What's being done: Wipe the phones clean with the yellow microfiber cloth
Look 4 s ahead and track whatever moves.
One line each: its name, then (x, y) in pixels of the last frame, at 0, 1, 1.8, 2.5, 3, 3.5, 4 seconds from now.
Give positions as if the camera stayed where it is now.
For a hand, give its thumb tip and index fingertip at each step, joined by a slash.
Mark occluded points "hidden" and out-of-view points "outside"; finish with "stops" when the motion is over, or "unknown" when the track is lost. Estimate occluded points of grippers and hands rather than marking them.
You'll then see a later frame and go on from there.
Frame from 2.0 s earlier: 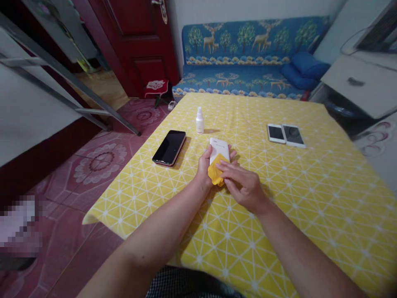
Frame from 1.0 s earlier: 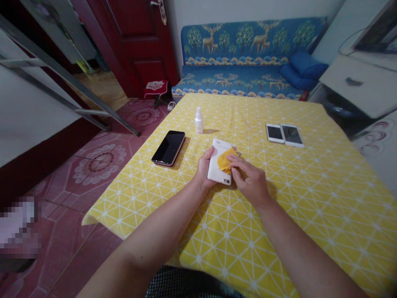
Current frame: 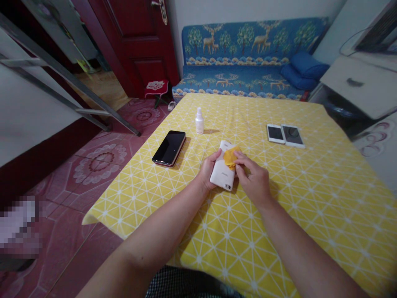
white smartphone: (225, 166) (221, 161) (217, 158) (215, 157) (214, 157) (215, 157) (220, 156)
yellow microfiber cloth: (231, 158) (210, 173) (213, 170) (219, 167) (223, 166) (232, 181) (233, 183)
left hand: (221, 151)/(234, 152) (213, 150)/(234, 153) (207, 147)/(224, 147) (205, 147)/(225, 145) (206, 147)/(222, 143) (204, 147)/(219, 142) (208, 144)/(226, 141)
right hand: (238, 165)/(232, 163) (222, 183)/(212, 182) (225, 177)/(213, 173) (230, 171)/(219, 169) (238, 170)/(227, 167) (240, 176)/(231, 178) (234, 165)/(231, 170)

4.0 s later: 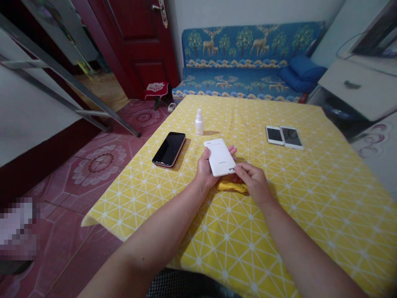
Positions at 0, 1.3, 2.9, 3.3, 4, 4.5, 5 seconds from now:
white smartphone: (220, 157) hidden hidden (311, 140) (316, 137) stops
left hand: (208, 146)/(226, 143) (220, 147)/(230, 145) (221, 148)/(230, 147) (222, 147)/(231, 146) (223, 149)/(230, 147) (228, 150)/(230, 147) (225, 151)/(228, 150)

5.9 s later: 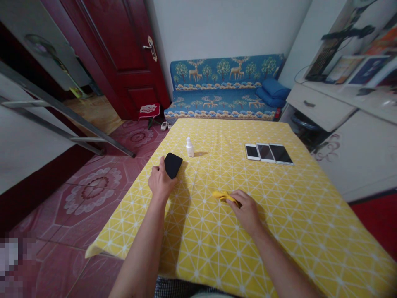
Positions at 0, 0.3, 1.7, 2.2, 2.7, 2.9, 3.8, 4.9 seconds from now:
yellow microfiber cloth: (225, 197) (238, 191) (251, 173) (233, 168) (228, 166) (222, 173) (226, 167) (223, 195)
black smartphone: (171, 167) (206, 178) (226, 185) (227, 186) (227, 190) (227, 187) (226, 188) (222, 183)
left hand: (175, 177)/(161, 157) (212, 180)/(204, 170) (218, 182)/(234, 184) (219, 185)/(228, 183) (221, 185)/(229, 183) (220, 186)/(228, 185) (218, 185)/(228, 185) (214, 183)/(227, 185)
right hand: (229, 199)/(227, 200) (239, 191)/(238, 191) (253, 171)/(252, 168) (236, 177)/(231, 166) (232, 175)/(226, 163) (228, 183)/(220, 171) (231, 176)/(223, 167) (229, 203)/(216, 194)

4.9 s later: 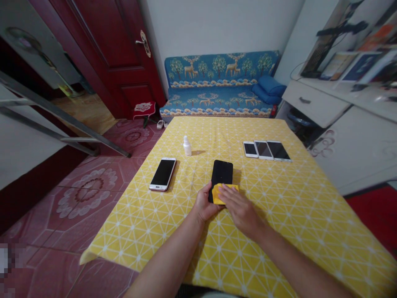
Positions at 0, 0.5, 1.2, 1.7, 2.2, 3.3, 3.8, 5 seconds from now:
yellow microfiber cloth: (223, 194) (226, 179) (225, 204) (228, 193) (235, 171) (239, 169) (232, 185) (247, 188)
black smartphone: (221, 181) (224, 184) (219, 180) (223, 184) (225, 190) (228, 192) (220, 181) (229, 186)
left hand: (214, 182)/(227, 184) (215, 182)/(226, 182) (210, 181)/(227, 181) (217, 183)/(221, 181) (223, 187)/(227, 189) (225, 190)/(229, 193) (220, 183)/(222, 184) (227, 189)/(225, 174)
right hand: (230, 202)/(216, 193) (234, 186)/(222, 178) (238, 211)/(220, 204) (241, 202)/(230, 191) (245, 180)/(237, 170) (244, 177)/(239, 169) (241, 197)/(233, 185) (247, 194)/(245, 189)

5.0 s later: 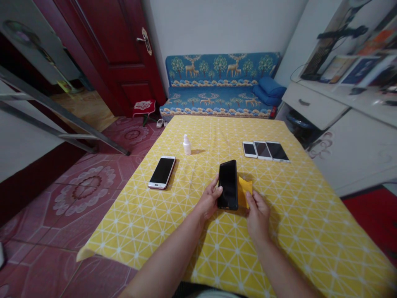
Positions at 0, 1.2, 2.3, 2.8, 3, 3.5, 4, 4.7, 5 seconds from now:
yellow microfiber cloth: (246, 187) (245, 191) (243, 173) (244, 180) (245, 175) (228, 177) (242, 182) (212, 181) (193, 173)
black smartphone: (228, 185) (219, 182) (234, 198) (236, 196) (239, 197) (237, 200) (225, 188) stops
left hand: (226, 188)/(224, 174) (219, 188)/(219, 173) (231, 205)/(234, 181) (234, 203)/(232, 179) (238, 206)/(233, 178) (240, 206)/(235, 188) (225, 190)/(221, 178) (210, 177)/(209, 179) (193, 169)/(194, 173)
right hand: (246, 193)/(244, 189) (251, 191)/(252, 191) (253, 185)/(244, 173) (254, 193)/(243, 181) (254, 187)/(243, 176) (235, 183)/(224, 178) (247, 185)/(246, 177) (229, 187)/(225, 181) (219, 201)/(228, 184)

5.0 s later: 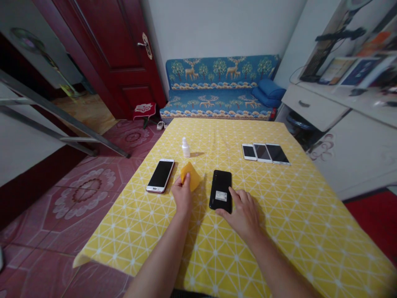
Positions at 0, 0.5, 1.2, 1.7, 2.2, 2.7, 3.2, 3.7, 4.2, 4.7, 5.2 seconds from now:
yellow microfiber cloth: (190, 176) (218, 177) (219, 175) (218, 173) (212, 202) (218, 186) (221, 177) (212, 203) (223, 179) (228, 178) (221, 193)
left hand: (190, 172)/(192, 177) (211, 180)/(221, 178) (214, 179)/(221, 179) (213, 177)/(220, 177) (208, 210)/(218, 204) (213, 196)/(220, 189) (213, 183)/(222, 180) (209, 214)/(219, 206) (219, 185)/(224, 182) (224, 183)/(230, 179) (220, 207)/(228, 198)

